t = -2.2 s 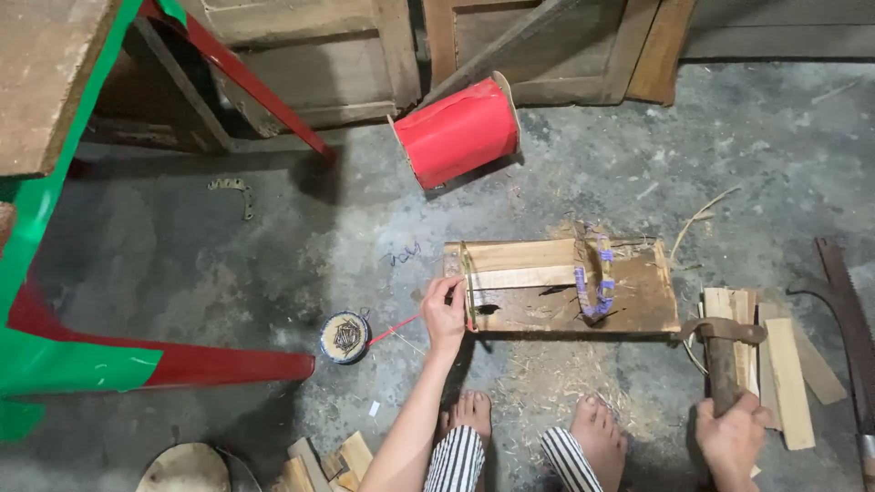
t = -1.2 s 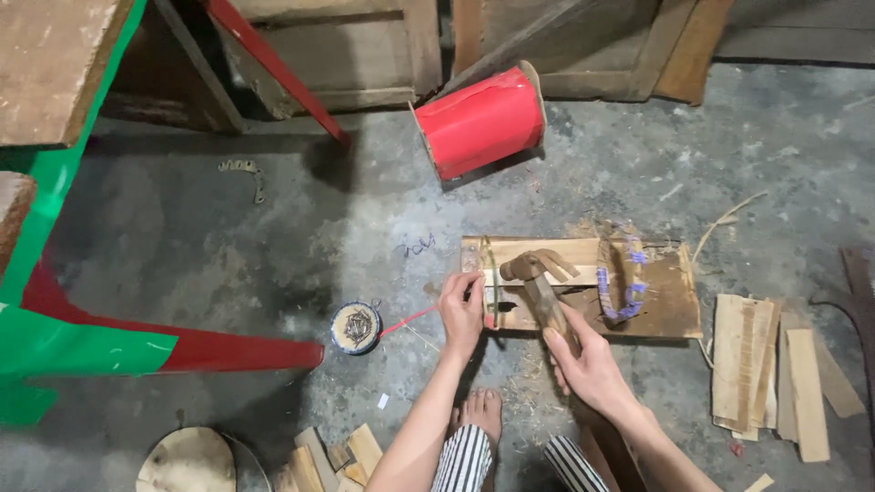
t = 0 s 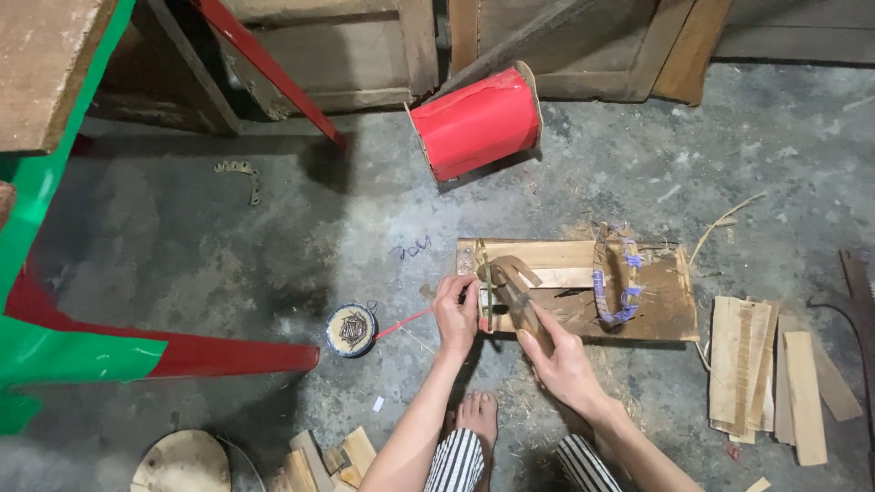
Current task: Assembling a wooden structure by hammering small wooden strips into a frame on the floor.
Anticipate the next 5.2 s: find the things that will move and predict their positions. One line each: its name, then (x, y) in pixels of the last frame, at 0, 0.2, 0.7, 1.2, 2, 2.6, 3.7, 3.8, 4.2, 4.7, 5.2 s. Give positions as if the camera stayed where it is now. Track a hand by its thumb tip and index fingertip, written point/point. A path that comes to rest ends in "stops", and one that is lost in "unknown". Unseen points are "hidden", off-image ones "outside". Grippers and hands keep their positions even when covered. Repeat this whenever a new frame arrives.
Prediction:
claw hammer with wooden handle: (525, 314) (520, 315) (521, 315) (523, 317) (521, 316) (523, 316) (537, 313) (537, 313) (536, 313) (568, 371) (628, 394)
left hand: (476, 286)/(476, 280) (475, 289)/(475, 280) (477, 289)/(475, 282) (477, 289)/(476, 282) (477, 289)/(476, 283) (478, 290)/(477, 283) (464, 280)/(466, 279) (462, 274)/(462, 273) (474, 262)/(481, 261) (483, 285)/(486, 280) (481, 307)/(485, 305)
right hand: (523, 340)/(528, 300) (519, 341)/(524, 305) (521, 342)/(521, 301) (522, 341)/(528, 301) (521, 342)/(524, 303) (520, 341)/(518, 297) (537, 339)/(540, 298) (538, 338)/(540, 297) (539, 338)/(543, 298) (582, 400)/(582, 354) (633, 439)/(648, 397)

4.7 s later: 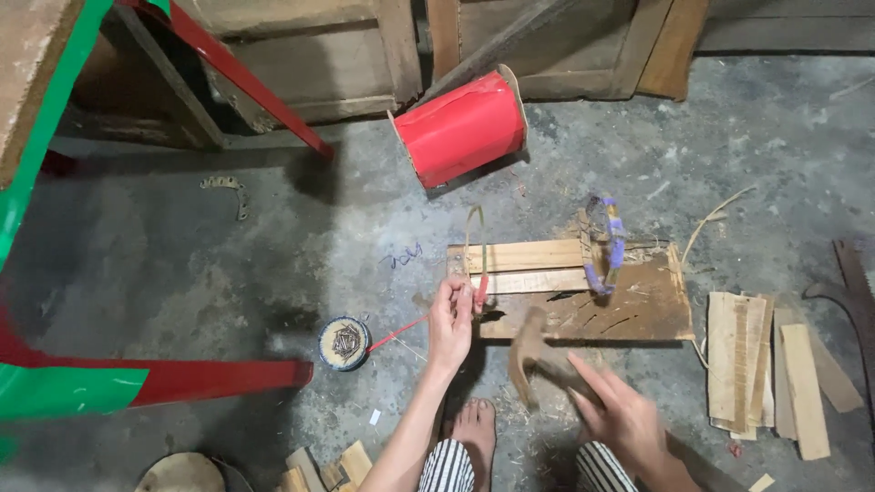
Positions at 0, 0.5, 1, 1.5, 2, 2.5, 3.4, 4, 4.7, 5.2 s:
claw hammer with wooden handle: (561, 373) (625, 394) (616, 404) (546, 314) (523, 311) (525, 316) (578, 326) (681, 371) (681, 344) (681, 344)
wooden slat frame with two hoops: (539, 254) (542, 259) (540, 258) (540, 259) (534, 259) (537, 238) (537, 238) (537, 238) (528, 228) (547, 162)
left hand: (470, 290)/(474, 286) (471, 312)/(475, 311) (472, 312)/(475, 314) (473, 311)/(476, 314) (469, 308)/(471, 308) (454, 296)/(457, 293) (437, 281)/(438, 280) (438, 301)/(440, 293) (490, 185)/(478, 198) (468, 218)/(470, 213)
right hand: (577, 401)/(575, 355) (630, 438)/(644, 395) (611, 441)/(629, 403) (542, 343)/(550, 304) (527, 339)/(534, 299) (527, 341)/(532, 302) (570, 353)/(588, 309) (664, 397)/(695, 361) (565, 192)/(593, 193) (593, 205)/(586, 179)

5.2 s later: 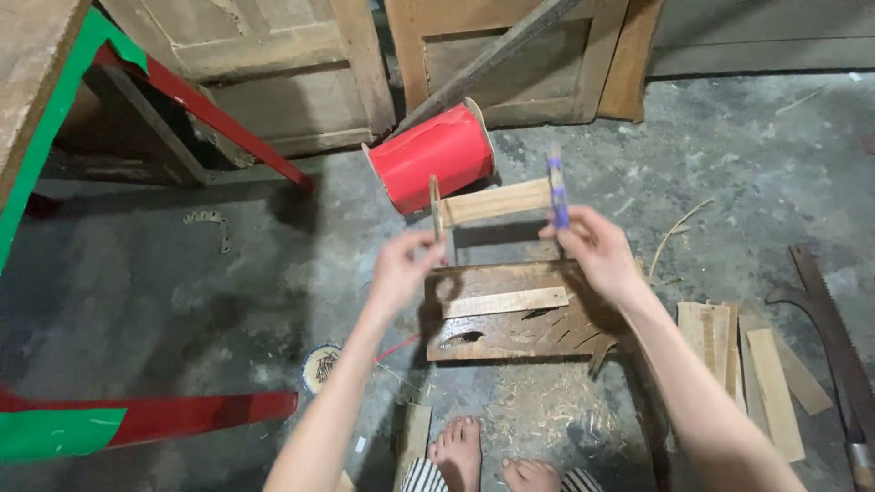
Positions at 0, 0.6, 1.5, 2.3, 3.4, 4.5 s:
wooden slat frame with two hoops: (500, 204) (497, 291) (503, 287) stops
left hand: (441, 251)/(443, 246) (448, 354)/(446, 327) (440, 316)/(434, 309) stops
right hand: (557, 235)/(549, 211) (569, 340)/(564, 319) (571, 312)/(571, 293) (558, 308)/(567, 298) (557, 311)/(569, 298) (639, 281)/(637, 256)

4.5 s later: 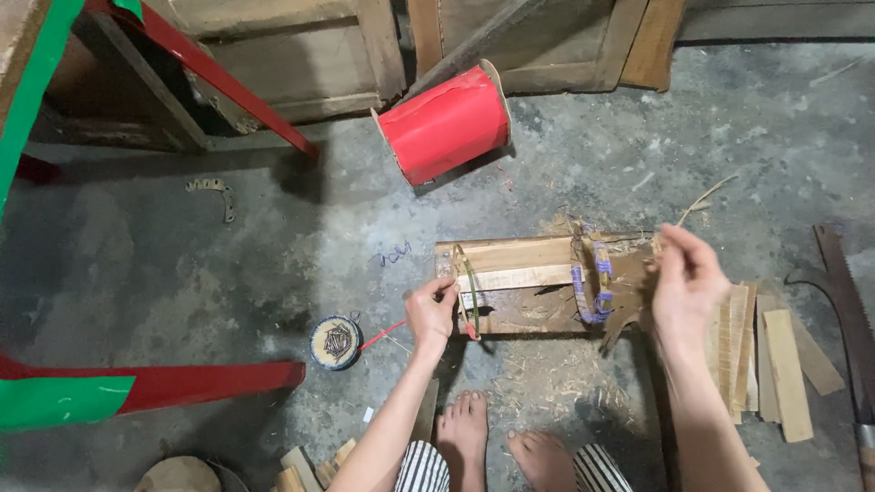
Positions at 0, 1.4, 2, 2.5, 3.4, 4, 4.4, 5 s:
left hand: (452, 291)/(449, 281) (458, 291)/(450, 281) (454, 291)/(452, 283) (420, 298)/(424, 283) (447, 284)/(441, 277) (450, 287)/(451, 279) (453, 291)/(456, 283) (455, 292)/(454, 286)
right hand: (665, 255)/(665, 229) (479, 310)/(463, 294) (458, 303)/(461, 302) (469, 317)/(463, 295) (454, 312)/(469, 315) stops

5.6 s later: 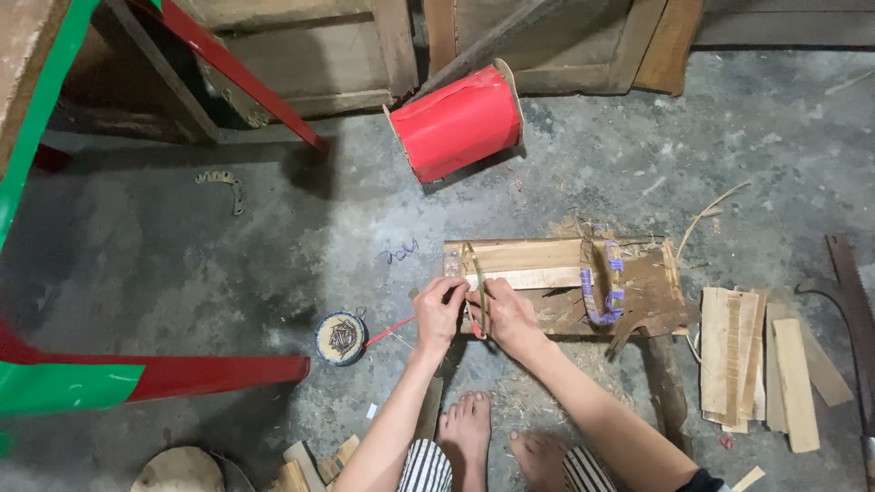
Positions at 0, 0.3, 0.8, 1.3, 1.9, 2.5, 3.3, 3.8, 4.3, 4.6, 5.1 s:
claw hammer with wooden handle: (663, 365) (663, 365) (663, 365) (663, 365) (663, 365) (668, 372) (755, 388) (562, 331) (507, 322) (505, 321) (503, 316)
right hand: (464, 307)/(479, 313) (464, 307)/(475, 310) (465, 308)/(475, 311) (475, 312)/(469, 297) (519, 341)/(509, 315) (647, 419)/(678, 397) (716, 418)/(734, 409) (557, 374)/(574, 332) (510, 363)/(520, 325) (509, 360)/(516, 321) (511, 341)/(492, 340)

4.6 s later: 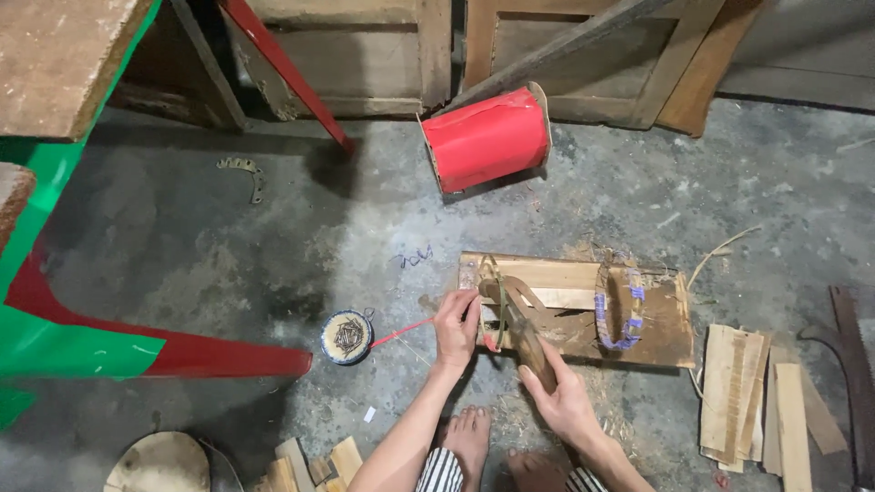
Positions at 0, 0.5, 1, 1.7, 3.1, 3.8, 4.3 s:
right hand: (524, 375)/(533, 338) (527, 357)/(507, 354) (536, 348)/(518, 356) (535, 348)/(521, 356) (538, 354)/(523, 359) stops

